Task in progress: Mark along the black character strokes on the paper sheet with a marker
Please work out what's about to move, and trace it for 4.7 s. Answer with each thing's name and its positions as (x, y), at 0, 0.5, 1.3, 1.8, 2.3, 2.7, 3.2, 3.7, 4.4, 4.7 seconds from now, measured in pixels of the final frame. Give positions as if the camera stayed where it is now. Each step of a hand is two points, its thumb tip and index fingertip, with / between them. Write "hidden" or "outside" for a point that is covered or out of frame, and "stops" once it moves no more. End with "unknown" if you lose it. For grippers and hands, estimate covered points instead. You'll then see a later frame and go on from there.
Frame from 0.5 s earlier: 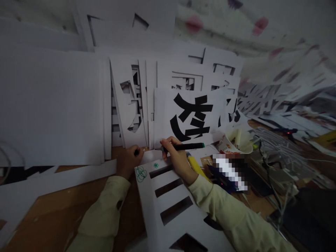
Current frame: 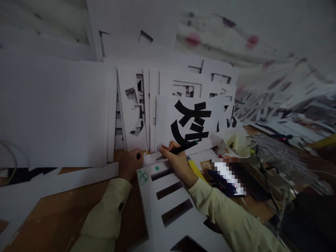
black marker with green end: (178, 150) (184, 150) (173, 145) (169, 146) (168, 145) (169, 144) (168, 144) (167, 144) (165, 146) (164, 146)
right hand: (160, 149)/(172, 154) (165, 143)/(167, 151) (157, 153)/(164, 155) (157, 156)/(162, 156) (156, 156)/(162, 156) (158, 155)/(162, 156) (157, 157)/(162, 157) (158, 158)/(164, 157) (157, 159)/(162, 159) (156, 161)/(161, 161)

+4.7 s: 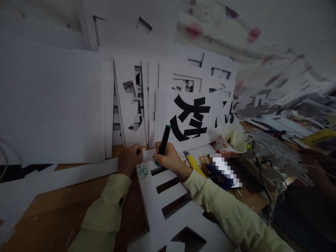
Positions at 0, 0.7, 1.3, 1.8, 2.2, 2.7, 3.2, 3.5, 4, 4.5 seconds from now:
black marker with green end: (164, 141) (165, 141) (166, 140) (166, 140) (166, 139) (174, 139) (176, 139) (176, 139) (183, 139) (205, 144)
right hand: (156, 156)/(161, 156) (155, 155)/(160, 155) (153, 153)/(159, 154) (154, 152)/(160, 153) (155, 151)/(161, 152) (159, 146)/(165, 148) (161, 145)/(168, 148) (162, 145)/(168, 148) (167, 142)/(173, 147) (174, 142)/(185, 149)

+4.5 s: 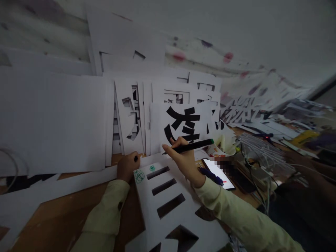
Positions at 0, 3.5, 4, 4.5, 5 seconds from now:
black marker with green end: (190, 146) (174, 145) (173, 146) (173, 147) (172, 151)
black marker cap: (136, 159) hidden hidden (124, 173) (127, 169)
right hand: (165, 146)/(174, 151) (171, 154)/(170, 156) unknown

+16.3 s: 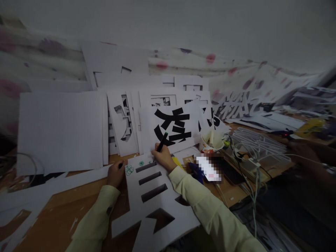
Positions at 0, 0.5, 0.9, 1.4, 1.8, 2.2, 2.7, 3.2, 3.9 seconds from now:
black marker with green end: (161, 145) (161, 144) (161, 145) (162, 144) (161, 144) (161, 144) (166, 145) (165, 145) (168, 144)
right hand: (153, 152)/(157, 153) (153, 152)/(157, 153) (153, 153)/(157, 153) (154, 152)/(158, 152) (154, 152)/(158, 153) (154, 152)/(158, 152) (157, 148)/(161, 150) (157, 147)/(161, 150) (153, 142)/(158, 145)

